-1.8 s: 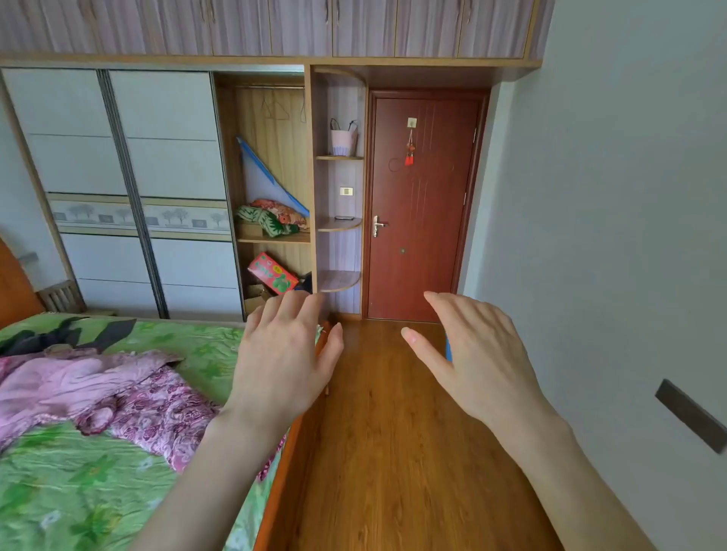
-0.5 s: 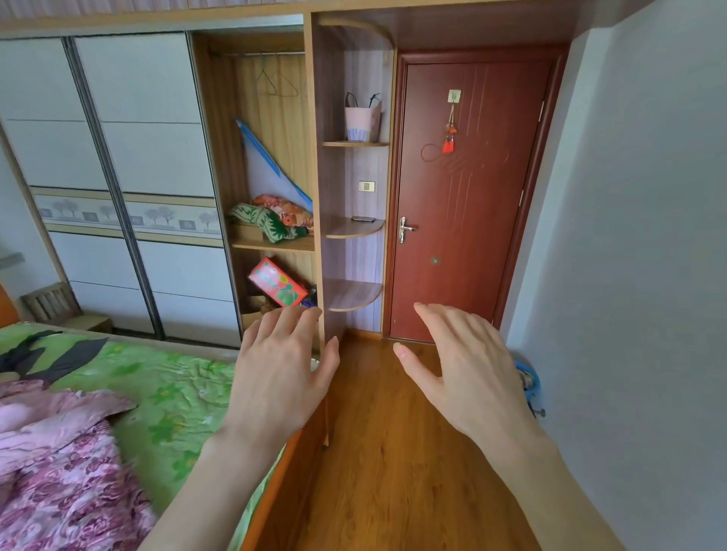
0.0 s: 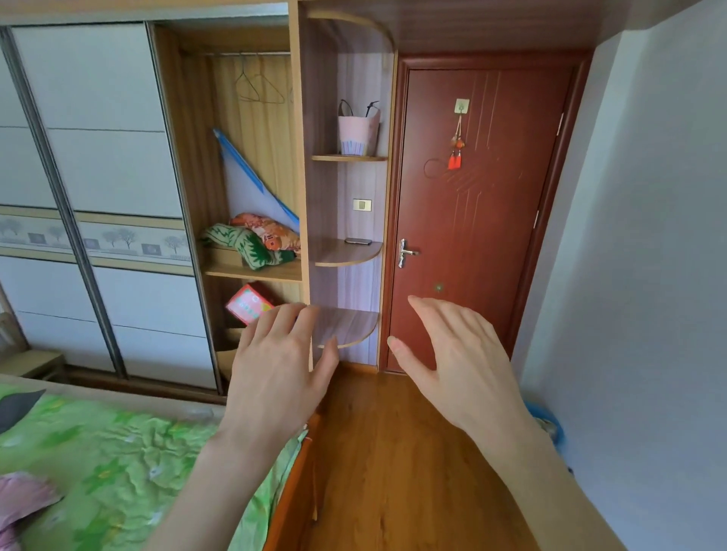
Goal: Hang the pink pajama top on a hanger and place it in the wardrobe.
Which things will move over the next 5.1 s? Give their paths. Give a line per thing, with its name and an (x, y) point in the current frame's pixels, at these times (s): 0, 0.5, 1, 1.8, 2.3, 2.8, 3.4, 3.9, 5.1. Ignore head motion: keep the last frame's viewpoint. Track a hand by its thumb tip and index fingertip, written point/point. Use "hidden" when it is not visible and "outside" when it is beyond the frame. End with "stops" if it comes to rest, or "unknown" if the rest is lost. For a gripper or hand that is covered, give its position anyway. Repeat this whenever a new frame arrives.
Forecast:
left hand: (325, 340)/(315, 323) (354, 279)/(346, 266) (369, 238)/(358, 234) (311, 218)/(300, 215) (259, 224)/(247, 222) (208, 221)/(195, 220) (139, 228)/(124, 226) (61, 242)/(41, 241) outside
right hand: (396, 337)/(411, 305) (398, 272)/(407, 258) (393, 237)/(396, 230) (323, 216)/(319, 211) (274, 221)/(269, 215) (224, 215)/(214, 212) (154, 218)/(144, 212) (80, 229)/(63, 227) outside

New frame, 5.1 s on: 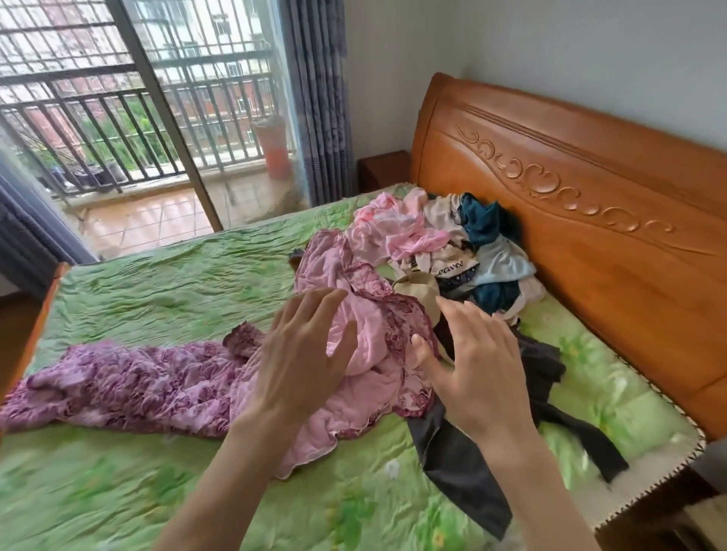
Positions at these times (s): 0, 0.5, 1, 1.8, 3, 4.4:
pink floral pajama top: (358, 352) (358, 352) (358, 352) (358, 352) (351, 337) (288, 314)
left hand: (351, 320)/(341, 292) (380, 303)/(378, 286) (393, 303)/(394, 291) (391, 320)/(400, 307) (359, 291)/(369, 284) (157, 233)/(160, 231)
right hand: (417, 335)/(439, 299) (419, 326)/(438, 302) (418, 325)/(435, 310) (411, 348)/(431, 341) (398, 334)/(399, 331) (282, 213)/(295, 205)

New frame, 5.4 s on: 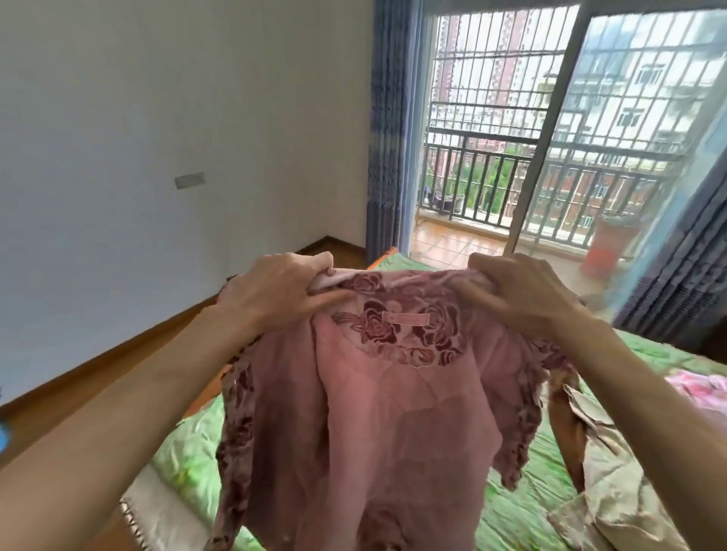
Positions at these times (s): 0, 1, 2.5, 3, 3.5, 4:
pink floral pajama top: (386, 415) (108, 392) outside hidden hidden hidden
left hand: (354, 290)/(321, 282) outside unknown
right hand: (455, 276)/(483, 291) (65, 240)/(122, 244) unknown

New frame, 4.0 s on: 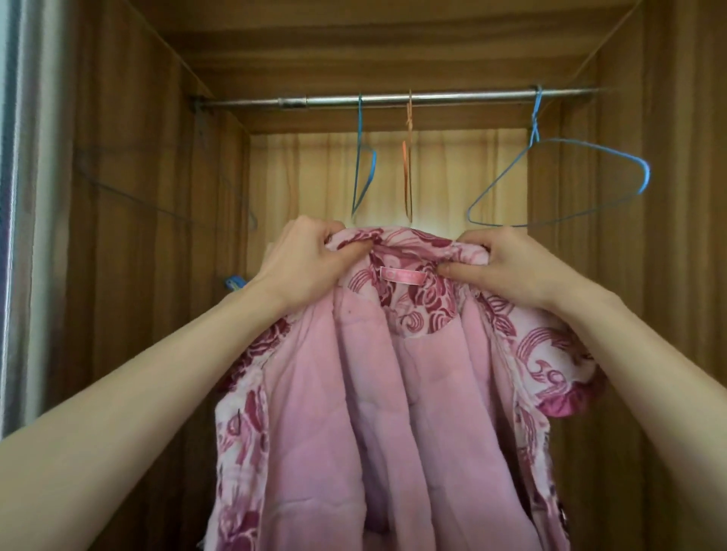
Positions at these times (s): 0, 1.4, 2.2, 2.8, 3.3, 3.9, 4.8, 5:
pink floral pajama top: (392, 398) (404, 409) (353, 490) (371, 523) outside (352, 532) (383, 533) (384, 513)
orange wire hanger: (408, 173) (433, 200) (467, 405) (402, 449) (415, 473) (387, 428) (375, 411) (381, 400)
left hand: (367, 240)/(331, 266) (393, 263)/(357, 286) (327, 321)/(294, 343) (353, 344)/(325, 364) (341, 393)/(338, 399) (298, 359)/(295, 378) (335, 385)/(297, 377) (349, 374)/(304, 374)
right hand: (437, 271)/(453, 269) (453, 202)/(452, 210) (458, 349)/(459, 371) (373, 381)/(369, 395) (375, 392)/(371, 411) (397, 515)/(375, 478) (502, 405)/(463, 373) (465, 382)/(445, 353)

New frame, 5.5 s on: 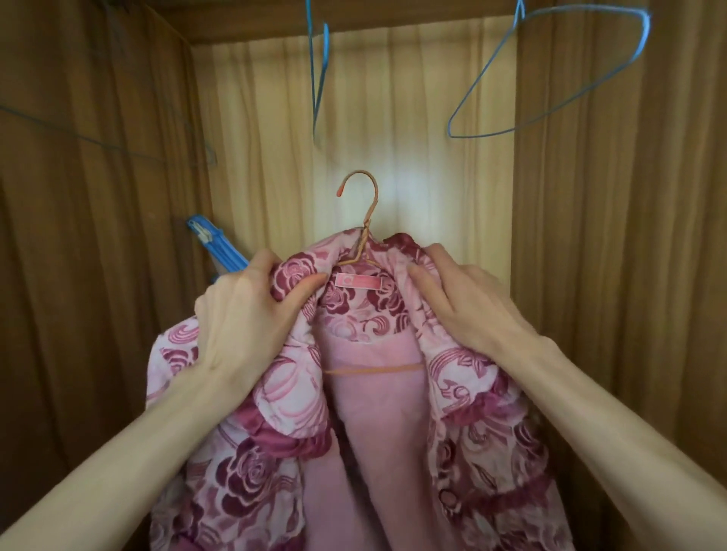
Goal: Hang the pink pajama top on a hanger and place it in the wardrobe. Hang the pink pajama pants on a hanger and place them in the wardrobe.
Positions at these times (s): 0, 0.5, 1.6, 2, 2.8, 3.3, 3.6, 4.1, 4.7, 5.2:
pink floral pajama top: (363, 415) (411, 352) (427, 389) (478, 324) (515, 226) (500, 203) (495, 222) (501, 251) (503, 318) (503, 318)
orange wire hanger: (363, 318) (392, 225) (416, 292) (466, 170) (467, 17) (443, 3) (439, 31) (435, 25) (435, 25) hidden
left hand: (329, 274)/(281, 282) (359, 150)/(322, 130) (404, 220)/(369, 237) (458, 92)/(410, 130) (448, 40)/(425, 28) (441, 5)/(417, 34) (428, 44)/(418, 77) (430, 84)/(419, 81) (486, 247)/(491, 197) outside
right hand: (411, 272)/(420, 262) (427, 121)/(473, 168) (483, 272)/(502, 219) (526, 115)/(549, 69) outside outside (441, 23)/(482, 18) (452, 65)/(486, 15) (562, 259)/(619, 179) unknown

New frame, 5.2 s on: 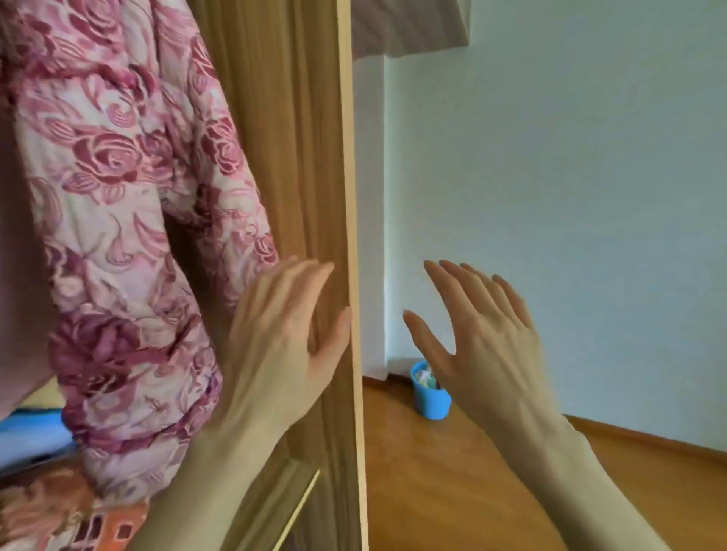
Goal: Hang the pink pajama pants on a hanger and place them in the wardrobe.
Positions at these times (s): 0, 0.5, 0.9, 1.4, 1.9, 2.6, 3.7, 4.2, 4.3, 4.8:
left hand: (341, 308)/(327, 267) (515, 353)/(504, 330) (676, 419)/(668, 388) outside outside unknown
right hand: (412, 308)/(433, 268) (589, 378)/(614, 358) (723, 453)/outside outside unknown

